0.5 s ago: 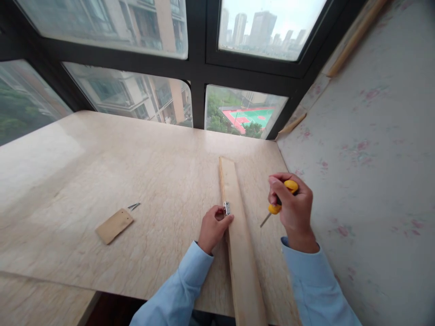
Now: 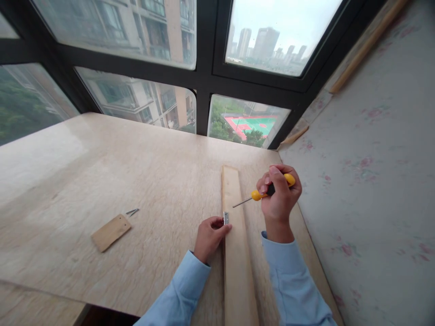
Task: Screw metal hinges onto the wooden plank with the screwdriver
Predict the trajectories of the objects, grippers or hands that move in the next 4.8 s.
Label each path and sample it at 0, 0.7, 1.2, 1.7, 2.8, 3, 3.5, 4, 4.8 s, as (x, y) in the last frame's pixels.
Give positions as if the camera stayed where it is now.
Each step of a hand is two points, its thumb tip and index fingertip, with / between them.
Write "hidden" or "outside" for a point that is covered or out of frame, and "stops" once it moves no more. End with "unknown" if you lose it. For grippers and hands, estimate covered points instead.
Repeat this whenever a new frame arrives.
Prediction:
yellow and black screwdriver: (267, 191) (252, 194) (245, 196) (245, 193) (249, 194) (248, 194) (249, 192) (249, 198) (252, 198)
right hand: (271, 168)/(274, 172) (251, 172)/(254, 175) (242, 177)/(244, 175) (239, 189)/(246, 178) (245, 180)/(250, 169) (244, 181)/(250, 170) (241, 188)/(258, 175) (246, 199)/(246, 179) (248, 189)/(257, 182)

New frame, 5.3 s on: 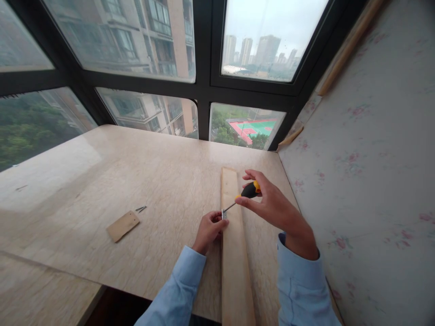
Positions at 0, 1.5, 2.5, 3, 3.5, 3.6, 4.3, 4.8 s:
yellow and black screwdriver: (246, 194) (248, 193) (242, 190) (244, 190) (255, 189) (254, 189) (250, 188) (248, 187)
right hand: (240, 195)/(244, 174) (244, 188)/(255, 184) (244, 193)/(243, 182) (248, 192)/(249, 180) (265, 192)/(262, 178) (264, 192)/(262, 178) (259, 190)/(256, 177) (250, 183)/(253, 175)

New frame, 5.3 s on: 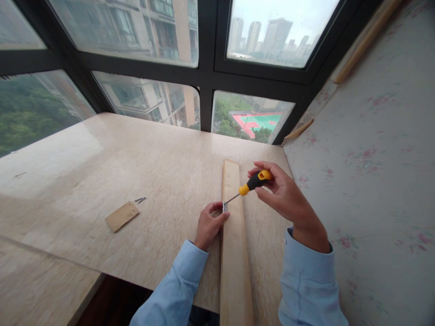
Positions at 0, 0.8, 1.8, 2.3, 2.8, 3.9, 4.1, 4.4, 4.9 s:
right hand: (251, 186)/(253, 166) (241, 188)/(246, 171) (245, 186)/(249, 173) (243, 182)/(251, 173) (245, 179)/(255, 168) (247, 182)/(254, 163) (250, 187)/(253, 166) (252, 187)/(254, 165) (255, 186)/(258, 164)

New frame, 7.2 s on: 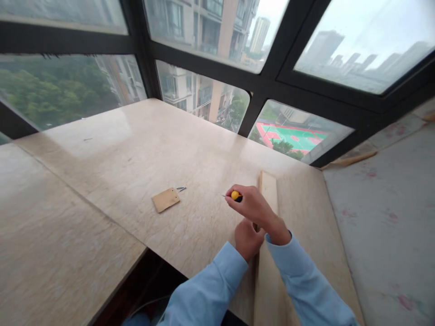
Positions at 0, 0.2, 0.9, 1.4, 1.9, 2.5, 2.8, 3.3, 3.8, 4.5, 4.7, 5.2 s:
yellow and black screwdriver: (237, 196) (200, 194) (193, 187) (299, 215) (335, 237) (322, 223) (323, 220) (319, 221) (313, 219) (316, 220) (313, 220) (311, 219)
metal screw: (224, 196) (193, 195) (182, 191) stops
right hand: (228, 198)/(227, 201) (197, 196)/(198, 196) (188, 190)/(188, 189) (291, 193)/(294, 192) (349, 221)/(356, 224) (332, 205)/(334, 208) (331, 200)/(332, 203) (328, 202)/(328, 204) (314, 207)/(311, 198) (308, 220)/(315, 201) (308, 212)/(320, 194) (305, 213)/(318, 198)

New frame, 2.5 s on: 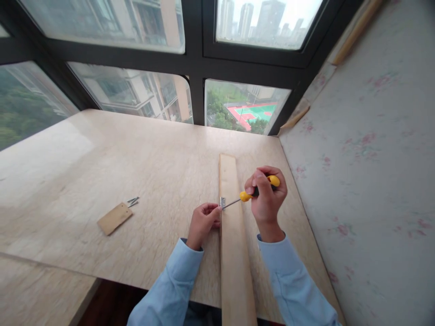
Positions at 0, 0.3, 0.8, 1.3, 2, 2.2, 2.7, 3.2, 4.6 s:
yellow and black screwdriver: (253, 192) (256, 189) (250, 192) (244, 191) (244, 192) (244, 192) (242, 192) (241, 198) (248, 197)
right hand: (258, 172)/(261, 174) (258, 167)/(261, 169) (254, 170)/(257, 172) (241, 179)/(241, 171) (238, 194)/(240, 173) (239, 186)/(247, 164) (234, 189)/(247, 169) (238, 200)/(242, 177) (242, 193)/(260, 176)

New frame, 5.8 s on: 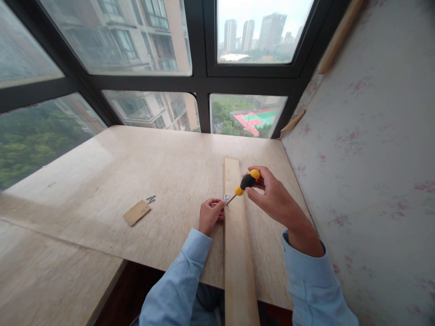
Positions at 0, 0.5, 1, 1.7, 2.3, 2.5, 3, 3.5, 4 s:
right hand: (245, 187)/(246, 171) (247, 189)/(245, 173) (246, 187)/(246, 174) (242, 195)/(246, 172) (242, 190)/(241, 175) (238, 183)/(249, 179) (232, 187)/(241, 177) (233, 184)/(243, 176) (237, 185)/(247, 173)

